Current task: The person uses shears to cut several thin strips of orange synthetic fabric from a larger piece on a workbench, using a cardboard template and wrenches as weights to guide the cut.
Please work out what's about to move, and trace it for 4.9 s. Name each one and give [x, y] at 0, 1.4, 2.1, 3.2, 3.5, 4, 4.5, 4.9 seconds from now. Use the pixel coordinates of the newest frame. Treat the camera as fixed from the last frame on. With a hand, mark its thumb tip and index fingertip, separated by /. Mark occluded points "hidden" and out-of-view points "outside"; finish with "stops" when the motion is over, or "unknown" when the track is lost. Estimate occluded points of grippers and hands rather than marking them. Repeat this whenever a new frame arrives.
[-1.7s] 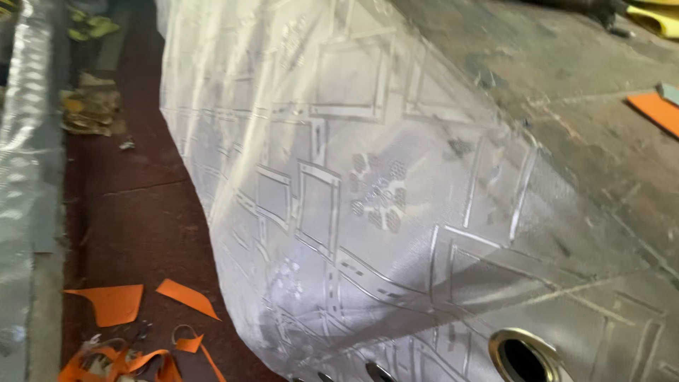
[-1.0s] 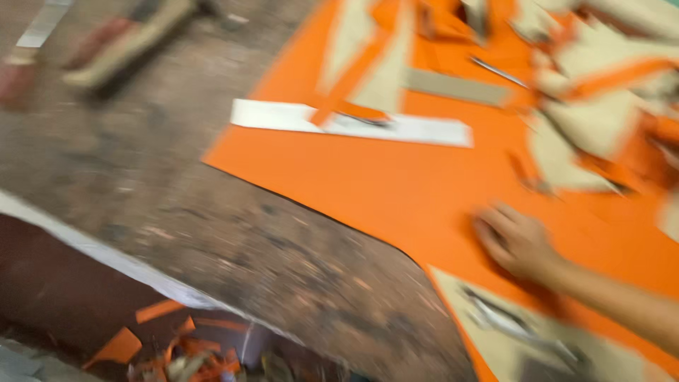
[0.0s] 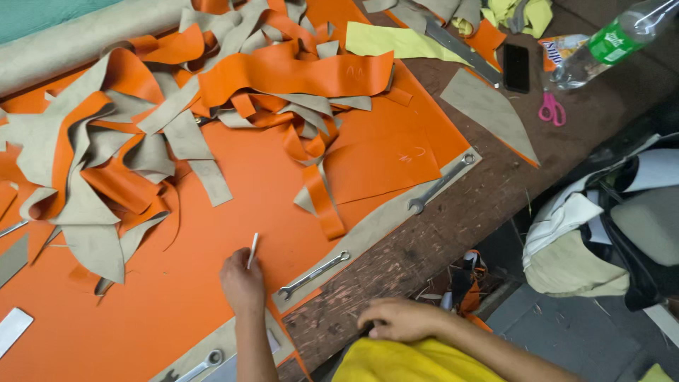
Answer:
black shears: hidden hidden [210, 117] [207, 141] [295, 282] [352, 325] [363, 294] [347, 303]
thin orange fabric strip: hidden [287, 367] hidden [291, 369] outside [301, 381] [293, 369] [292, 361]
left hand: [253, 259]/[246, 252] [209, 372]/[198, 366] [185, 323]/[178, 312] [299, 371]/[287, 369] [308, 361]/[296, 357] [315, 349]/[314, 348] [301, 367]/[290, 373] [296, 366]/[294, 368]
right hand: [373, 337]/[365, 328] [263, 269]/[254, 267] [223, 122]/[205, 104] [203, 138]/[196, 136] [306, 278]/[298, 278] [375, 298]/[368, 309] [390, 279]/[388, 284] [374, 289]/[370, 294]

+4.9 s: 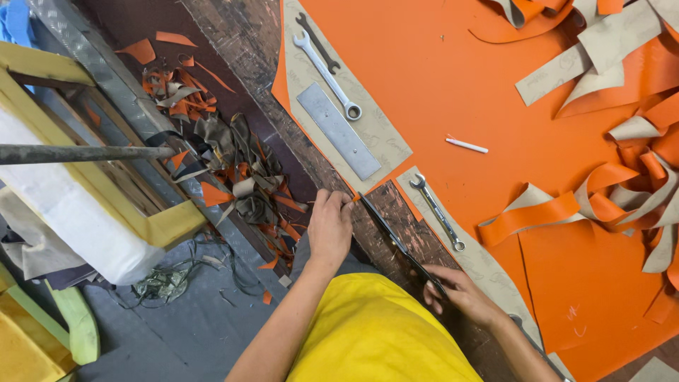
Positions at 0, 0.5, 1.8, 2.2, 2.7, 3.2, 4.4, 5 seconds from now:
black shears: [403, 248] [398, 246] [386, 235] [380, 224] [373, 214] [365, 204] [335, 166] [319, 149]
thin orange fabric strip: [353, 199] [352, 199] [349, 190] [345, 184] [341, 182] [334, 177] [311, 166] [294, 172]
left hand: [349, 205]/[346, 202] [349, 204]/[344, 203] [346, 204]/[344, 202] [344, 205]/[343, 204] [344, 208]/[343, 204] [339, 212]/[342, 208] [316, 230]/[320, 227] [290, 249]/[292, 246]
right hand: [428, 284]/[414, 274] [424, 282]/[412, 269] [418, 270]/[403, 254] [412, 260]/[399, 244] [405, 250]/[391, 236] [392, 237]/[382, 226] [361, 195]/[349, 190] [340, 176]/[328, 174]

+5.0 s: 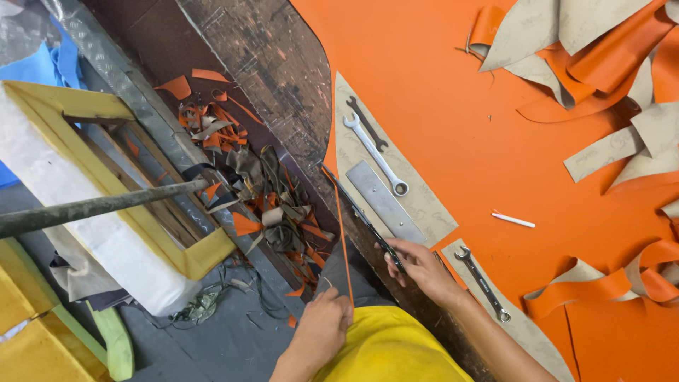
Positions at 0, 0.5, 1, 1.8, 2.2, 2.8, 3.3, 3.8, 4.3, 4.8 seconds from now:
black shears: [369, 225] [386, 258] [363, 251] [345, 243] [345, 237] [341, 224] [337, 199] [336, 184] [335, 166] [333, 153]
tapered orange fabric strip: [330, 154] [330, 154] [331, 156] [330, 156] [330, 157] [328, 164] [326, 162] [322, 167] [317, 166] [310, 165]
left hand: [342, 323]/[344, 320] [260, 219]/[259, 199] [332, 178]/[332, 177] [333, 176]/[333, 182] [332, 177]/[333, 183] [326, 181]/[328, 185] [322, 180]/[322, 185] [317, 183]/[317, 187] [312, 186]/[311, 190] [302, 187]/[302, 192]
right hand: [391, 255]/[378, 249] [411, 296]/[399, 284] [378, 294]/[373, 282] [343, 286]/[338, 269] [345, 280]/[342, 261] [343, 256]/[336, 242] [339, 234]/[331, 221] [334, 216]/[328, 203] [333, 196]/[328, 184] [328, 185]/[324, 173]

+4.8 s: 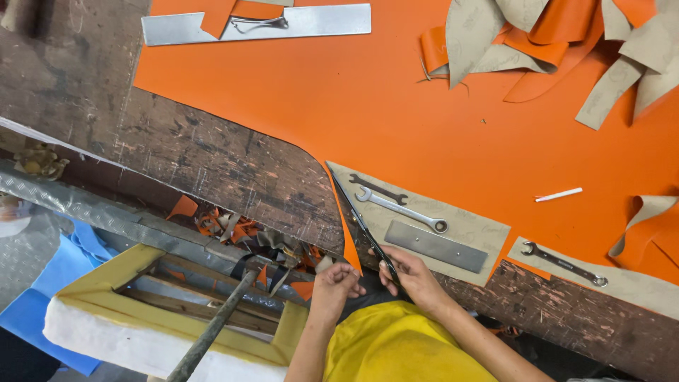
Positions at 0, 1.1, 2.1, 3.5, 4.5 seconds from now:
black shears: [367, 233] [477, 327] [459, 338] [456, 330] [461, 337]
tapered orange fabric strip: [349, 244] [324, 222] stops
left hand: [357, 272]/[359, 275] [427, 257]/[436, 243] [482, 277]/[520, 240] stops
right hand: [382, 267]/[370, 255] outside/[488, 359] outside/[448, 364] [448, 381]/[449, 350] outside/[451, 356]

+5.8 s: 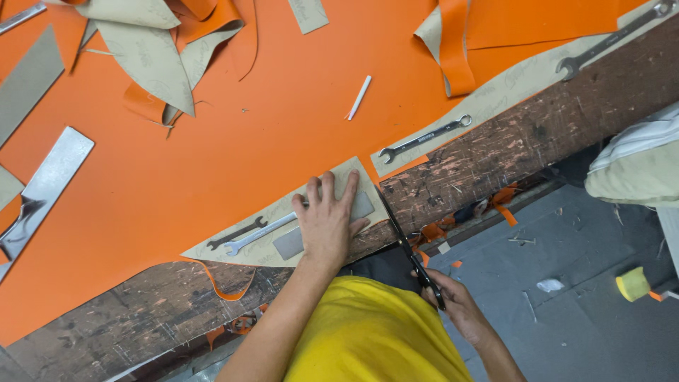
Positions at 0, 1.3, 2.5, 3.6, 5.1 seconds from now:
black shears: [410, 253] [400, 224] [436, 121] [388, 138] [332, 167]
left hand: [363, 224]/[353, 172] [361, 220]/[345, 167] [351, 220]/[334, 183] [350, 229]/[325, 202] [272, 260]/[209, 266]
right hand: [426, 291]/[414, 276] [414, 261]/[404, 244] [482, 101]/[458, 104] [433, 119]/[412, 125] [370, 149]/[355, 154]

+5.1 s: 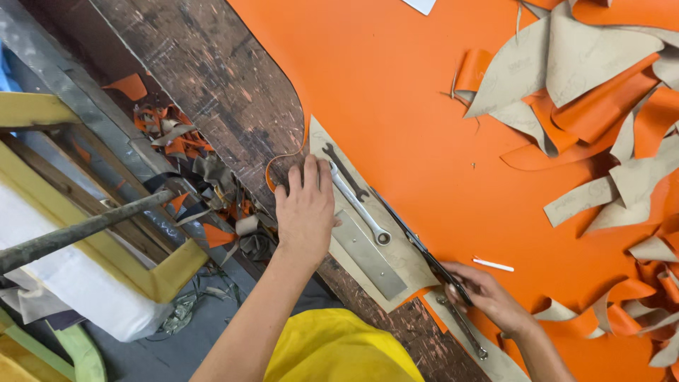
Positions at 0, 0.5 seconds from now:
left hand: [335, 224]/[319, 161] [317, 204]/[315, 134]

